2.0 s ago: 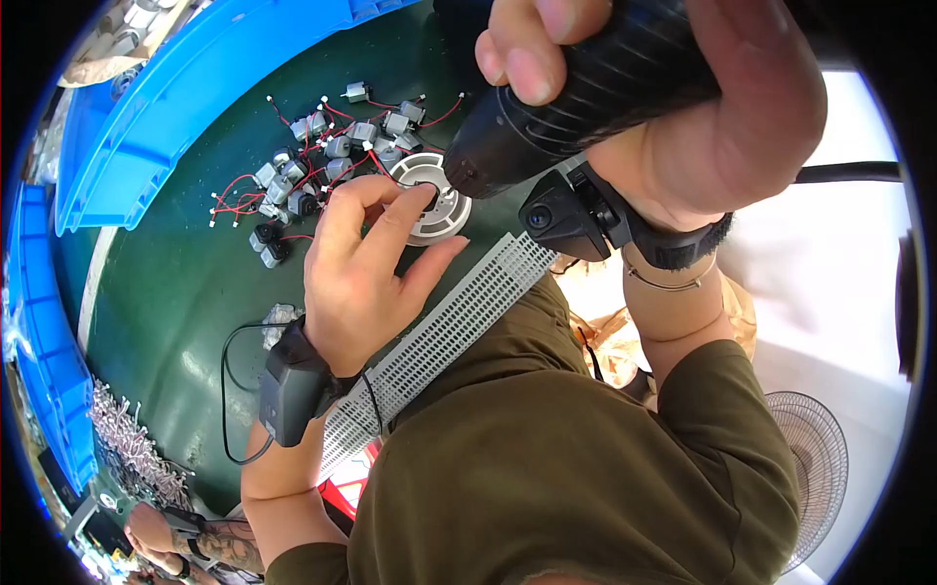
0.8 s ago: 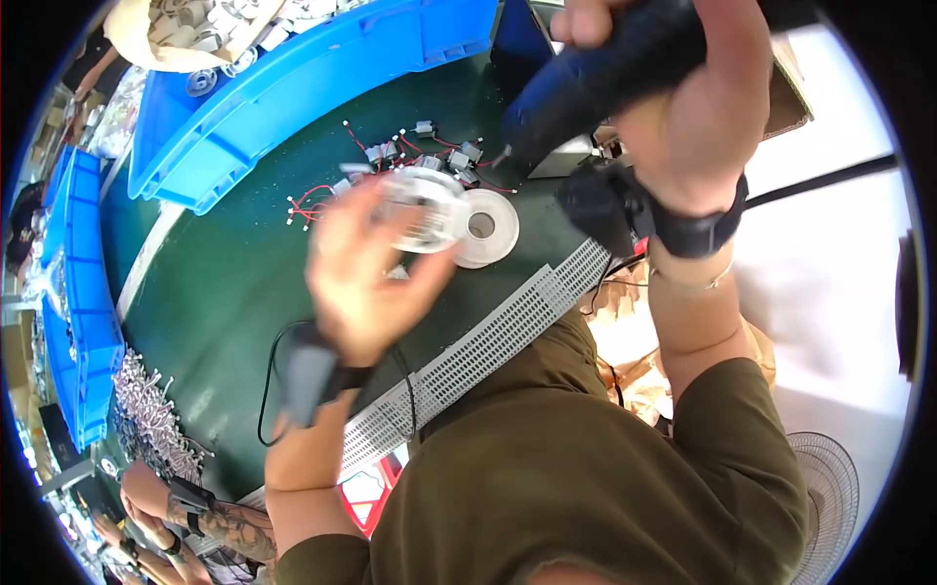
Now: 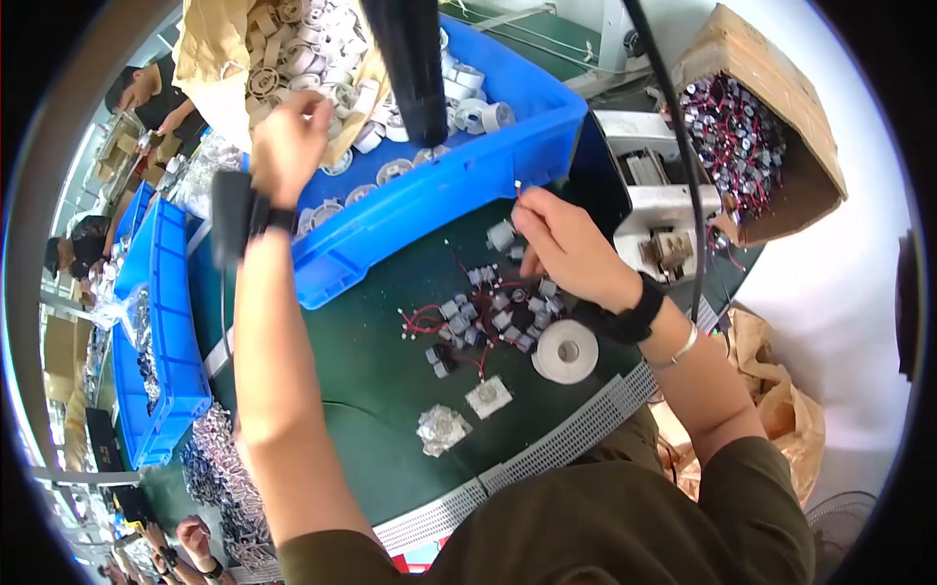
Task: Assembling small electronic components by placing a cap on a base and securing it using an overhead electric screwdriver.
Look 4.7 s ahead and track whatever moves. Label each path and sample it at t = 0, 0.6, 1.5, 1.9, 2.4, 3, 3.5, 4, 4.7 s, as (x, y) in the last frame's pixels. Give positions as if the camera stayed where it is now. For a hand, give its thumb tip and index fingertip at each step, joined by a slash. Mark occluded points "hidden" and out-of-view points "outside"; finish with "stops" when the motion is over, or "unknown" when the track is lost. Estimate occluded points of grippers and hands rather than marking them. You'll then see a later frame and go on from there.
black electric screwdriver: (406, 51) (406, 51) (406, 51) (406, 51) (406, 51) (407, 96) (736, 219) (714, 222) (697, 252)
white round plastic housing: hidden (317, 147) (563, 345) (561, 351) (555, 347) (568, 346) (550, 347) (547, 351) (558, 348)
small grey motor with red wires: (502, 234) (589, 340) (665, 337) (630, 344) (575, 360) (584, 361) (563, 348) (554, 351) (570, 351)
left hand: (329, 111)/(317, 101) (354, 173)/(313, 128) (569, 373)/(557, 307) (564, 369)/(565, 322) (568, 375)/(543, 327) (562, 372)/(571, 348) (542, 376)/(552, 350) (537, 382)/(546, 352) (562, 377)/(559, 348)
right hand: (517, 217)/(521, 228) (609, 292)/(595, 298) (631, 320)/(617, 291) (608, 337)/(604, 304) (566, 358)/(570, 346) (376, 63)/(397, 9) (771, 194)/(770, 158) (751, 195)/(753, 159) (725, 232)/(682, 146)

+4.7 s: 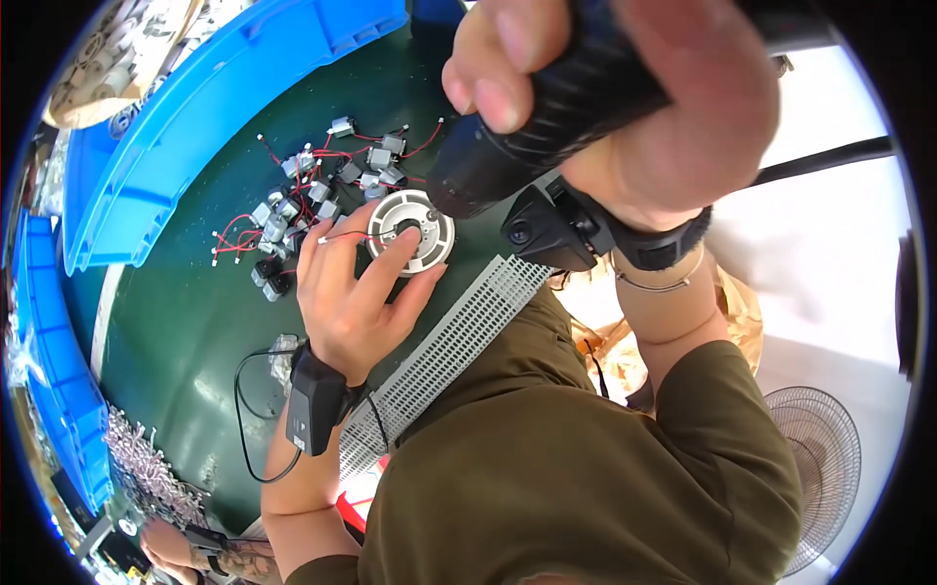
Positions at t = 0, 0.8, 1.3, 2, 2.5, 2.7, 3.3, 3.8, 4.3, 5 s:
black electric screwdriver: (593, 91) (592, 58) (585, 25) outside hidden hidden hidden hidden hidden hidden
white round plastic housing: (410, 233) (419, 230) (419, 224) (134, 350) (134, 350) (134, 350) (134, 350) (134, 350) (134, 350) hidden
white round plastic housing: hidden hidden hidden hidden hidden hidden hidden (382, 181) (394, 234) (403, 226)
small grey motor with red wires: (408, 230) (402, 232) (394, 240) hidden hidden hidden hidden (107, 378) hidden hidden
small grey motor with red wires: hidden hidden hidden hidden (271, 196) (302, 121) (374, 167) (428, 157) (468, 154) (406, 222)
left hand: (424, 269)/(408, 232) (435, 266)/(418, 230) (435, 261)/(419, 232) (209, 221)/(202, 232) (248, 195)/(242, 194) (142, 98)/(145, 101) (165, 31)/(145, 31) (367, 195)/(363, 110) (415, 269)/(384, 212) (428, 267)/(388, 188)
right hand: outside (398, 74)/outside (363, 142)/(337, 4) outside (275, 234)/(256, 200) (278, 174)/(265, 152) (396, 188)/(369, 159) (443, 187)/(421, 135) (475, 173)/(466, 123) (437, 240)/(402, 209)

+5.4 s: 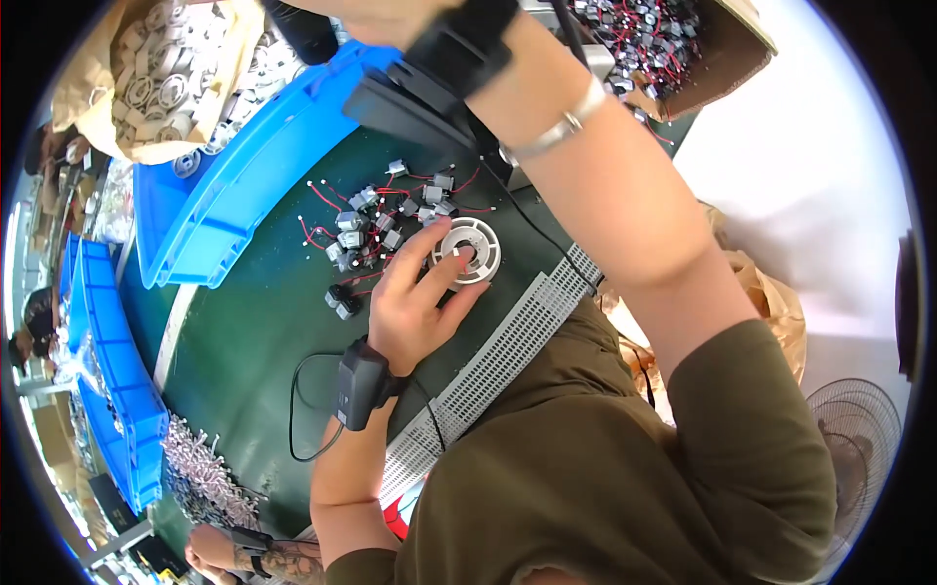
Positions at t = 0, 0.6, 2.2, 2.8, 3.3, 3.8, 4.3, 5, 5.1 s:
black electric screwdriver: (300, 26) (607, 77) (664, 104) (590, 103) (591, 102) (610, 63) outside stops
white round plastic housing: (467, 250) (447, 261) (455, 260) (468, 252) (470, 253) (481, 252) (208, 331) (224, 344) (224, 344)
small grey motor with red wires: (466, 252) (447, 259) (455, 257) (462, 252) (462, 253) (471, 254) hidden hidden hidden
left hand: (474, 285)/(464, 255) (456, 288)/(448, 260) (468, 286)/(454, 255) (477, 281)/(460, 258) (478, 284)/(461, 258) (484, 285)/(468, 259) (218, 329)/(183, 322) (188, 131)/(178, 122) (197, 127)/(183, 122)
right hand: outside (598, 4)/outside (629, 34)/outside (443, 77)/(441, 25) (434, 110)/(430, 61) (421, 172)/(403, 82) (354, 82)/(358, 30) (365, 263)/(346, 250) (369, 269)/(360, 265)

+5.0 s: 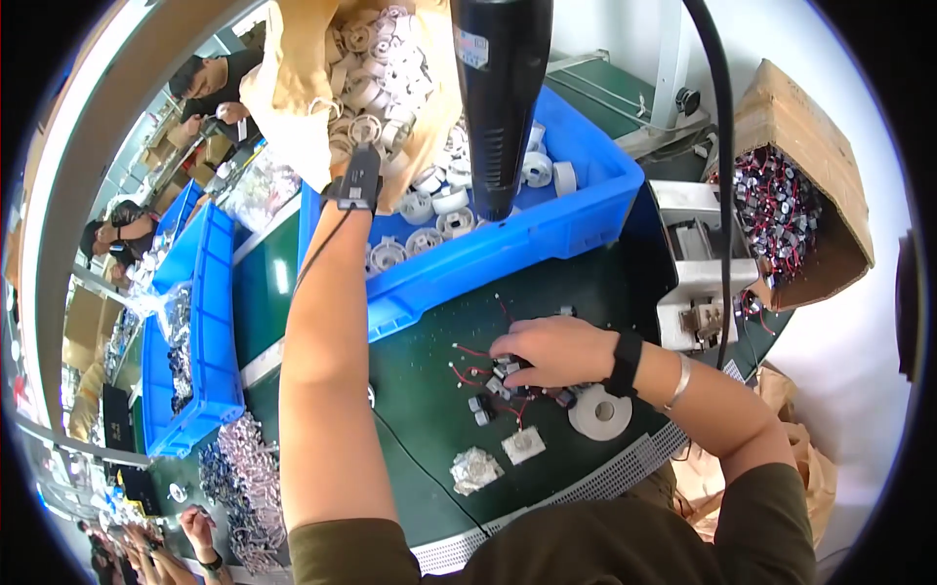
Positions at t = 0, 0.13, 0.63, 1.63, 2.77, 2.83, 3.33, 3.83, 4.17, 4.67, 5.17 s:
black electric screwdriver: (501, 80) (501, 80) (501, 80) (501, 80) (501, 80) (501, 80) (506, 108) (512, 142) (741, 243) (736, 274) (776, 308)
white round plastic housing: hidden hidden (411, 259) (572, 423) (608, 411) (607, 409) (602, 405) (620, 405) (613, 400) stops
small grey motor with red wires: hidden hidden hidden (627, 374) (609, 406) (609, 409) (603, 405) (617, 403) (605, 396) (592, 397) (602, 395)
left hand: (365, 164)/(356, 149) (379, 168)/(365, 154) (373, 255)/(381, 237) (571, 433)/(556, 406) (609, 426)/(592, 366) (609, 428)/(588, 369) (608, 422)/(592, 373) (602, 423)/(609, 398) (589, 419)/(599, 396) (577, 423)/(588, 397) (589, 417)/(594, 395)
right hand: (514, 373)/(500, 355) (513, 378)/(504, 370) (503, 345)/(509, 333) (601, 372)/(598, 356) (613, 409)/(602, 399) (618, 408)/(606, 395) (614, 394)/(613, 378) (553, 151)/(555, 105) (788, 248)/(792, 190) (758, 269)/(776, 227) (792, 305)/(782, 236)

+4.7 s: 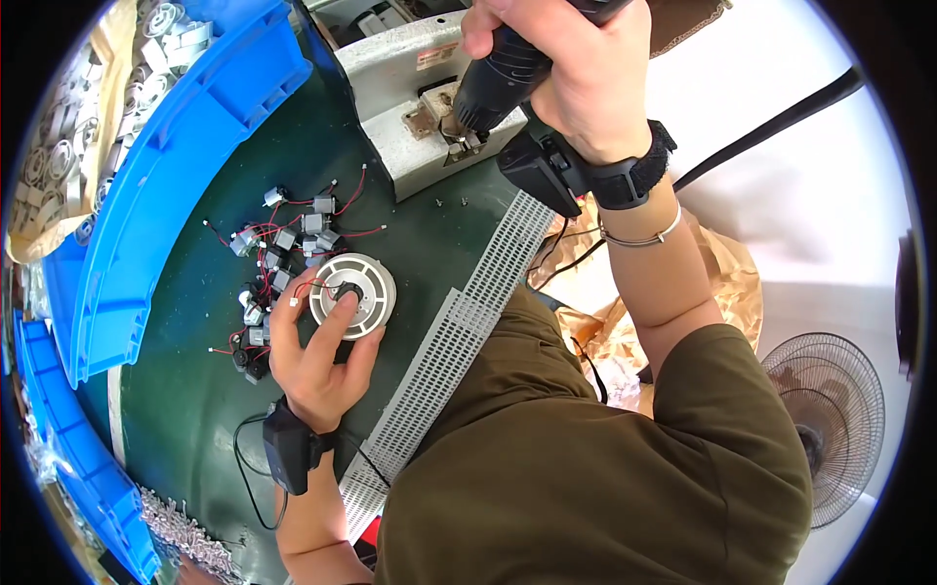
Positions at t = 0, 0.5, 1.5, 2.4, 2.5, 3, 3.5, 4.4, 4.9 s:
black electric screwdriver: (520, 58) (579, 80) (493, 94) (448, 40) outside (338, 27) (191, 75) stops
white round plastic housing: (351, 294) (353, 289) (357, 287) (312, 305) (196, 338) (156, 439) stops
white round plastic housing: hidden hidden hidden hidden hidden hidden hidden (108, 293) (355, 283)
small grey motor with red wires: (348, 294) (352, 287) (360, 283) (317, 297) (198, 332) (170, 398) (158, 437) stops
small grey motor with red wires: hidden hidden (256, 369) (256, 369) (256, 368) (256, 363) (226, 344) (379, 258) (366, 268)
left hand: (367, 326)/(349, 295) (373, 314)/(351, 290) (383, 313)/(359, 288) (353, 321)/(319, 299) (234, 335)/(200, 328) (245, 352)/(232, 338) (248, 350)/(204, 352) (141, 325)/(89, 244) (389, 311)/(333, 252)
right hand: outside outside (236, 245)/(230, 65) (217, 90)/(200, 131) unknown

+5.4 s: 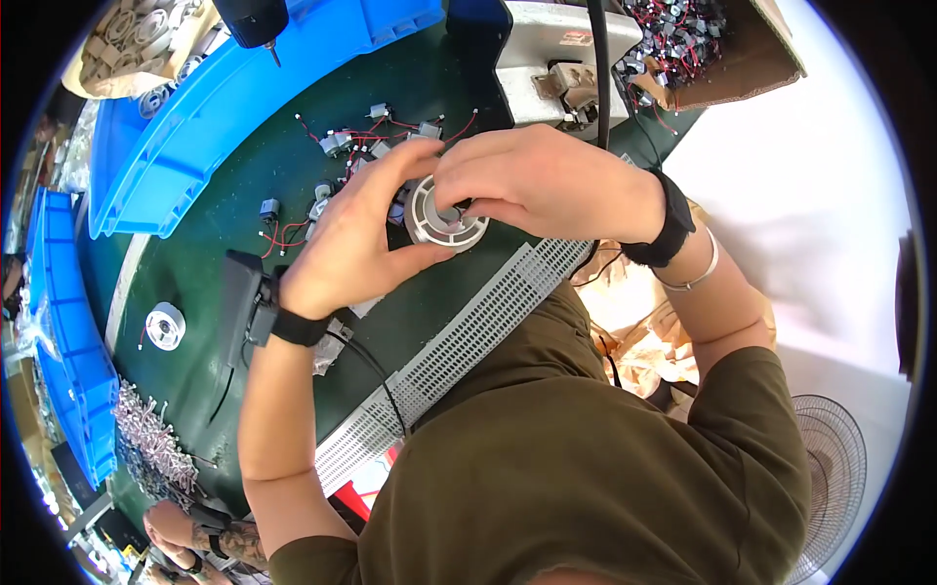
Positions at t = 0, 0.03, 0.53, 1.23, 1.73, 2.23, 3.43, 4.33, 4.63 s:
black electric screwdriver: (252, 20) (252, 20) (252, 20) (646, 43) (638, 60) (656, 67) (676, 84) (565, 68) (567, 42)
small grey motor with red wires: (449, 212) (451, 213) (449, 206) (434, 215) (431, 218) hidden (443, 212) (454, 210) (453, 213)
left hand: (442, 246)/(434, 146) (441, 246)/(437, 146) (432, 257)/(424, 167) (439, 251)/(437, 215) (435, 253)/(432, 217) unknown
right hand: (472, 215)/(449, 205) (474, 214)/(452, 206) (451, 77)/(430, 42) outside outside (657, 5)/outside (686, 17)/outside (418, 86)/outside (400, 55)/(403, 7)

